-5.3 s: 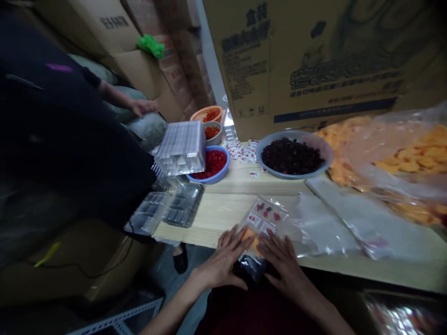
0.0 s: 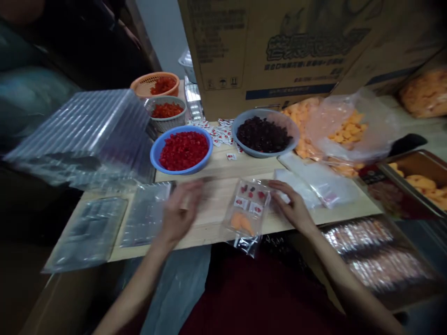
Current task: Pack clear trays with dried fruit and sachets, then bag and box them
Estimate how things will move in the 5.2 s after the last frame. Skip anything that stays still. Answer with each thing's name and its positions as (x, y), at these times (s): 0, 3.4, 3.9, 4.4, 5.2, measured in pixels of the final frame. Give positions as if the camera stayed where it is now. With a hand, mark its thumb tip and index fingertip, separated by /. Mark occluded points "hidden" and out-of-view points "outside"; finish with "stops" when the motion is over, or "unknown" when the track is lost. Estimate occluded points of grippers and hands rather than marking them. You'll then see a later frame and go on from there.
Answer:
clear compartment tray: hidden hidden hidden (93, 230) (214, 206)
left hand: (212, 202)/(215, 191) (194, 235)/(198, 229) (103, 232)/(101, 237) (104, 233)/(106, 231) (186, 217)/(186, 223)

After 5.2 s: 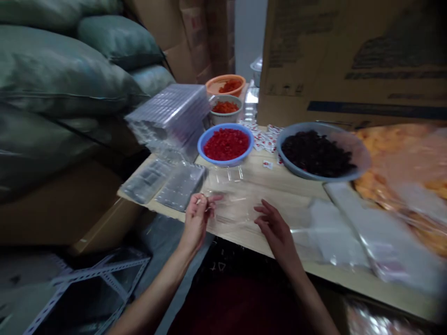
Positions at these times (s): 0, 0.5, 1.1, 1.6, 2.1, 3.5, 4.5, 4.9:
clear compartment tray: (232, 200) (267, 206) (254, 204) (259, 201) stops
red dried fruit piece: hidden hidden hidden hidden (275, 170) (282, 188) stops
left hand: (205, 197)/(204, 203) (250, 198)/(252, 190) (231, 153)/(232, 151) (233, 149)/(231, 150) (265, 178)/(266, 175) unknown
right hand: (260, 223)/(262, 205) (262, 228)/(271, 209) (259, 225)/(254, 215) (330, 161)/(325, 158) (323, 154)/(323, 155) (320, 160)/(319, 162) (295, 198)/(287, 192) (337, 159)/(332, 158)

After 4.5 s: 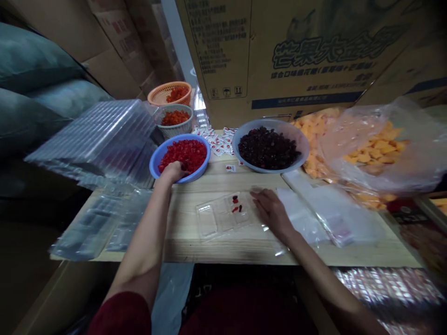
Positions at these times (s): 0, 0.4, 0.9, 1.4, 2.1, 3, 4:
small white and red sachet: (230, 168) (230, 168) (230, 168) (230, 168) (230, 168) (227, 180) (229, 204)
red dried fruit piece: hidden hidden hidden (209, 183) (240, 233) (243, 229) (243, 229)
left hand: (189, 172)/(187, 170) (185, 164)/(185, 164) (195, 165)/(197, 165) (212, 185)/(213, 187) (238, 236)/(242, 234) (226, 180)/(226, 175) (239, 164)/(239, 157)
right hand: (257, 200)/(250, 196) (284, 152)/(281, 151) (249, 226)/(244, 223) (249, 244)/(239, 239) (244, 245)/(236, 240) (257, 202)/(252, 198) (237, 238)/(229, 225)

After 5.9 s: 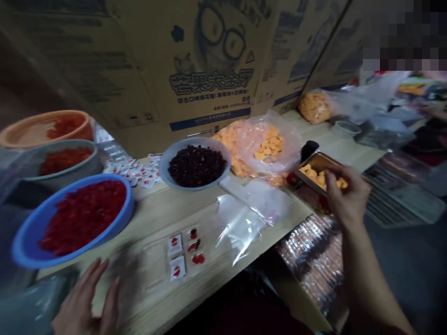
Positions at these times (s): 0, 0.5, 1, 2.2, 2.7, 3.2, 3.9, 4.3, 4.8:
clear compartment tray: (173, 258) (173, 258) (173, 258) (175, 262) (177, 261) (180, 260) (166, 269) stops
dried mango slice: hidden hidden hidden hidden hidden (328, 170) (138, 263) (134, 273) (148, 272)
left hand: (121, 282)/(109, 259) (148, 270)/(147, 250) (123, 303)/(122, 286) (150, 282)/(154, 270) unknown
right hand: (321, 175)/(318, 170) (260, 146)/(263, 150) (272, 148)/(277, 146) (214, 252)/(211, 253) (320, 185)/(320, 182) (332, 171)/(335, 170) (151, 260)/(151, 265) (160, 266)/(157, 269) (169, 260)/(165, 264)

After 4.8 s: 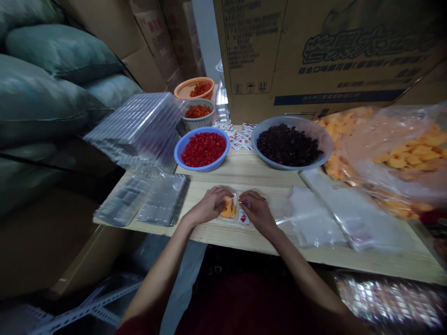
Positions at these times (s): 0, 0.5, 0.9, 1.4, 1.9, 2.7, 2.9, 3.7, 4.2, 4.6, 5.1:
clear compartment tray: (242, 207) (240, 208) (243, 207) (241, 208) (243, 210) (243, 211) (243, 211) (239, 206) (243, 222) (227, 205) (225, 207)
clear tray lid: hidden hidden hidden (163, 201) (163, 200) (222, 231) (241, 220) (239, 205) (243, 221) (228, 204) (225, 206)
small white and red sachet: (245, 197) (245, 197) (245, 197) (245, 197) (245, 197) (245, 197) (245, 197) (245, 197) (243, 208) (225, 193) (223, 195)
small white and red sachet: (244, 217) (244, 217) (244, 217) (244, 217) (244, 217) (244, 217) (244, 217) (244, 217) (245, 233) (233, 211) (231, 213)
dried mango slice: (228, 212) (228, 212) (228, 212) (228, 212) (228, 212) (228, 212) (228, 212) (228, 212) (226, 230) (218, 217) (217, 220)
dried mango slice: (228, 201) (229, 202) (227, 199) (226, 201) (226, 201) (226, 201) (226, 201) (226, 201) (225, 217) (213, 207) (211, 210)
red dried fruit piece: (258, 219) (258, 219) (258, 219) (258, 219) (258, 219) (258, 219) (258, 219) (258, 219) (264, 232) (248, 203) (247, 204)
left hand: (225, 204)/(235, 199) (227, 199)/(229, 202) (224, 210)/(232, 200) (173, 203)/(172, 203) (173, 199)/(176, 203) (202, 230)/(206, 233) (206, 222)/(215, 220) (217, 201)/(217, 198) (227, 223)/(229, 211) (218, 211)/(218, 203) (216, 215)/(216, 206)
right hand: (242, 204)/(239, 204) (242, 203)/(239, 205) (233, 206)/(226, 206) (243, 220)/(235, 214) (253, 228)/(245, 220) (243, 227)/(240, 209) (266, 223)/(272, 203) (261, 207)/(262, 194) (268, 215)/(273, 196) (293, 224)/(291, 220) (290, 225)/(289, 230)

